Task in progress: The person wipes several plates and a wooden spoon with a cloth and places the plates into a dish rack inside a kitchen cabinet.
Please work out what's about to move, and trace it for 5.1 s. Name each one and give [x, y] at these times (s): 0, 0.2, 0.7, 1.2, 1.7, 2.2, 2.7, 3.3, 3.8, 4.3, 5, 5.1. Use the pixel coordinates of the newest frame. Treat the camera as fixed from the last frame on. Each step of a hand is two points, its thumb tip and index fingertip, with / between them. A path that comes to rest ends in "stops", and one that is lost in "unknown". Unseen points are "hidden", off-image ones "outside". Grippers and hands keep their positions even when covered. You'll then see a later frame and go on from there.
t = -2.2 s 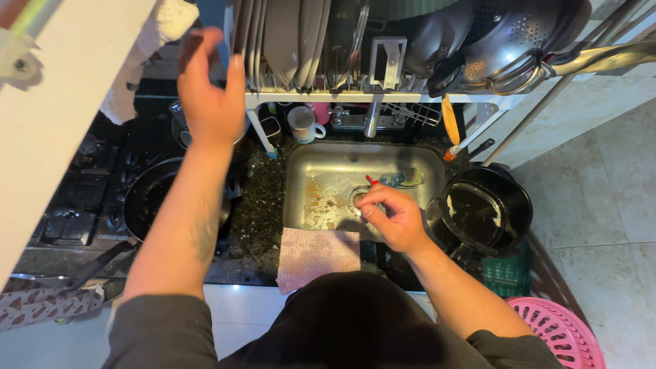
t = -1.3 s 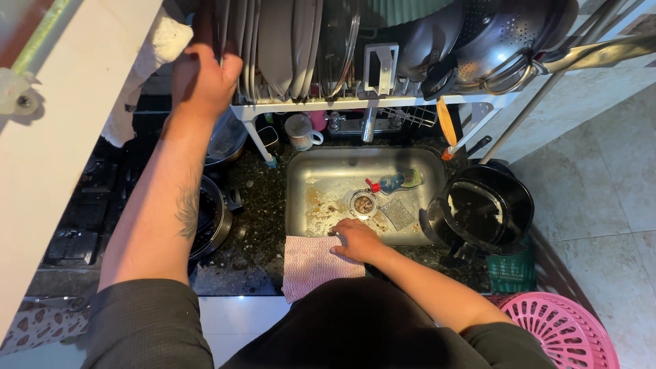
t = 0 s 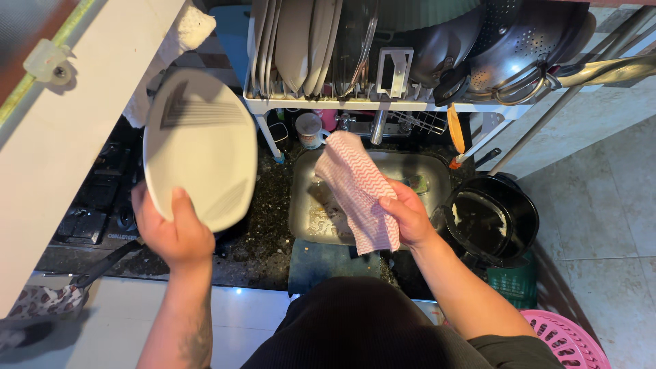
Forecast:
pink zigzag cloth: [359, 192] [344, 186] [348, 213] [380, 181] [378, 215] [366, 211] [369, 191] [358, 220] [363, 189] [383, 202] [382, 216] [395, 209]
white plate with black stripes: [201, 150] [252, 180] [345, 198] [347, 206] [344, 187] [366, 209] [354, 208] [360, 215] [350, 226] [338, 216] [345, 155] [352, 155]
left hand: [184, 186]/[175, 175] [219, 202]/[212, 193] [272, 190]/[298, 197] [280, 184]/[307, 192] [273, 176]/[300, 182] [296, 185]/[319, 196] [282, 183]/[307, 193] [295, 198]/[313, 206] [321, 211]/[321, 208] [316, 198]/[314, 204] [289, 181]/[282, 165] [300, 186]/[287, 165]
right hand: [378, 201]/[370, 192] [348, 228]/[343, 216] [310, 264]/[293, 218] [331, 205]/[342, 161] [343, 253]/[352, 199] [318, 249]/[308, 203] [337, 220]/[351, 168] [308, 255]/[312, 201] [324, 200]/[334, 164] [355, 175]/[362, 170] [398, 183]/[388, 177] [410, 177]/[401, 174]

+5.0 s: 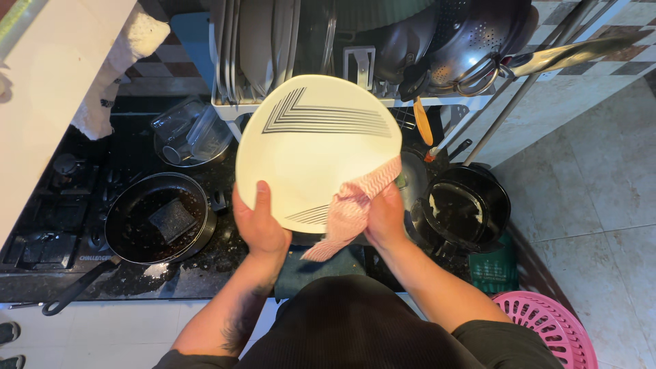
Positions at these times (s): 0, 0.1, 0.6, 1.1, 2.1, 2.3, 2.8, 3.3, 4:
pink zigzag cloth: [354, 208] [364, 199] [373, 196] [395, 166] [391, 225] [405, 231] [372, 257] [444, 248] outside
white plate with black stripes: [319, 154] [325, 154] [327, 206] [337, 170] [337, 132] [358, 148] [396, 139] [426, 112] outside
left hand: [263, 183]/[255, 168] [275, 187]/[261, 167] [317, 184]/[322, 164] [291, 156]/[291, 176] [263, 139]/[272, 145] [284, 139]/[289, 146] [310, 126]/[318, 131] [333, 115]/[342, 102] [528, 7]/[538, 27]
right hand: [373, 178]/[363, 172] [384, 171]/[375, 169] [362, 169]/[370, 172] [411, 138]/[406, 128] [400, 173]/[402, 148] [402, 178]/[408, 150] [420, 203]/[431, 165] [462, 226]/[469, 188] outside

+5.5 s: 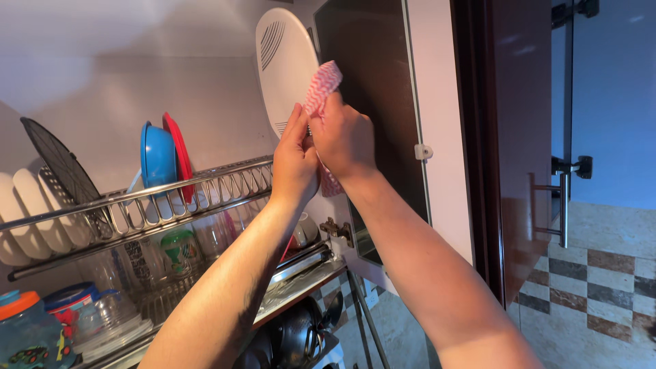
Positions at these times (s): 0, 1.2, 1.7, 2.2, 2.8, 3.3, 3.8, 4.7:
pink zigzag cloth: [323, 103] [283, 103] [280, 104] [287, 104] [287, 107] [285, 115] [287, 146] [263, 354]
white plate with black stripes: [288, 77] [268, 109] [267, 113] [273, 116] [274, 116] [273, 115] [264, 114] hidden
left hand: [312, 146]/[310, 108] [255, 150]/[256, 128] [254, 154]/[254, 137] [256, 164]/[256, 148] [250, 168]/[248, 152] [255, 175]/[252, 158] [253, 204]/[248, 185] outside
right hand: [311, 116]/[327, 116] [287, 104]/[296, 95] [294, 115]/[294, 90] [297, 111]/[287, 92] [293, 94]/[290, 110] [298, 115]/[290, 109] [292, 127]/[286, 125] [274, 331]/[265, 307]

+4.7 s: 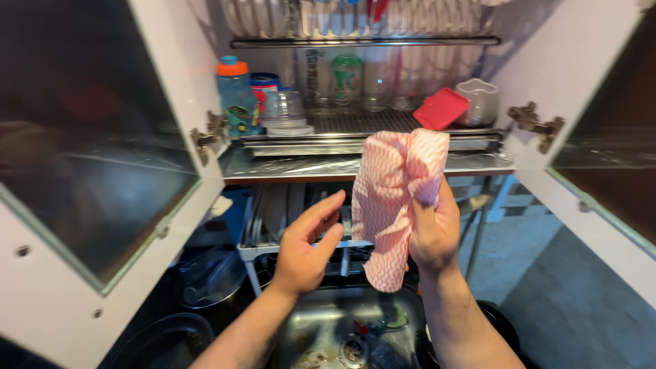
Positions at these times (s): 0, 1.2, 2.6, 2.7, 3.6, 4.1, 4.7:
pink zigzag cloth: [395, 200] [299, 289] [275, 315] [283, 310] [325, 308] [344, 294] [364, 303]
white plate with black stripes: [256, 213] [256, 207] [268, 310] [292, 306] [320, 280] [331, 320] [311, 271]
left hand: [341, 227]/[340, 199] [260, 218]/[251, 215] [225, 333]/[233, 320] [241, 321]/[258, 308] [263, 296]/[279, 288] [297, 303]/[307, 299] [247, 279]/[262, 275]
right hand: [413, 187]/[412, 163] [324, 276]/[314, 261] [275, 347]/[258, 313] [270, 356]/[252, 328] [305, 344]/[293, 315] [321, 289]/[327, 280] [373, 267]/[366, 269]

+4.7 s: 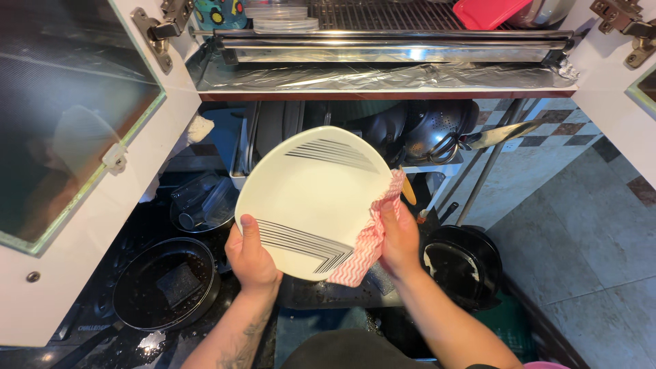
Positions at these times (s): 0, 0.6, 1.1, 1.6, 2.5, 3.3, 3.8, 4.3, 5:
pink zigzag cloth: [371, 234] [391, 222] [374, 232] [390, 217] [346, 228] [441, 182] [423, 293] [437, 274] [461, 273]
white plate with black stripes: [316, 203] [334, 227] [330, 177] [341, 180] [337, 190] [346, 211] [359, 215] [353, 209] [389, 238]
left hand: [242, 210]/[259, 205] [306, 203]/[302, 207] [269, 183]/[267, 177] [285, 197]/[286, 185] [269, 210]/[289, 201] [279, 198]/[291, 198] [285, 196]/[297, 198] [281, 192]/[293, 198] [337, 191]/[335, 207]
right hand: [383, 198]/[374, 199] [393, 191]/[383, 195] [389, 216]/[379, 206] [407, 194]/[395, 206] [317, 270]/[314, 246] [407, 193]/[398, 166] [407, 212]/[394, 199] [418, 238]/[400, 235] [460, 262]/[446, 266]

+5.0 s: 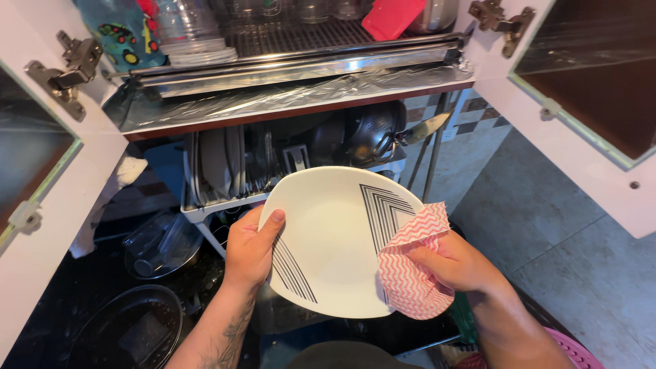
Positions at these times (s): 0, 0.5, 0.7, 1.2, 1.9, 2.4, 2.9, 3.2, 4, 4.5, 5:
pink zigzag cloth: [415, 261] [445, 260] [467, 244] [549, 165] outside outside outside outside outside outside outside
white plate with black stripes: [343, 242] [380, 229] [400, 207] [502, 68] outside outside outside outside outside outside outside
left hand: [284, 206]/[285, 222] [324, 185]/[308, 206] [339, 166]/[317, 156] [452, 175]/[448, 109] outside outside outside outside outside outside outside
right hand: [412, 251]/[402, 258] [442, 240]/[429, 234] [468, 222]/[457, 202] [570, 150]/[552, 146] outside outside outside outside outside outside outside

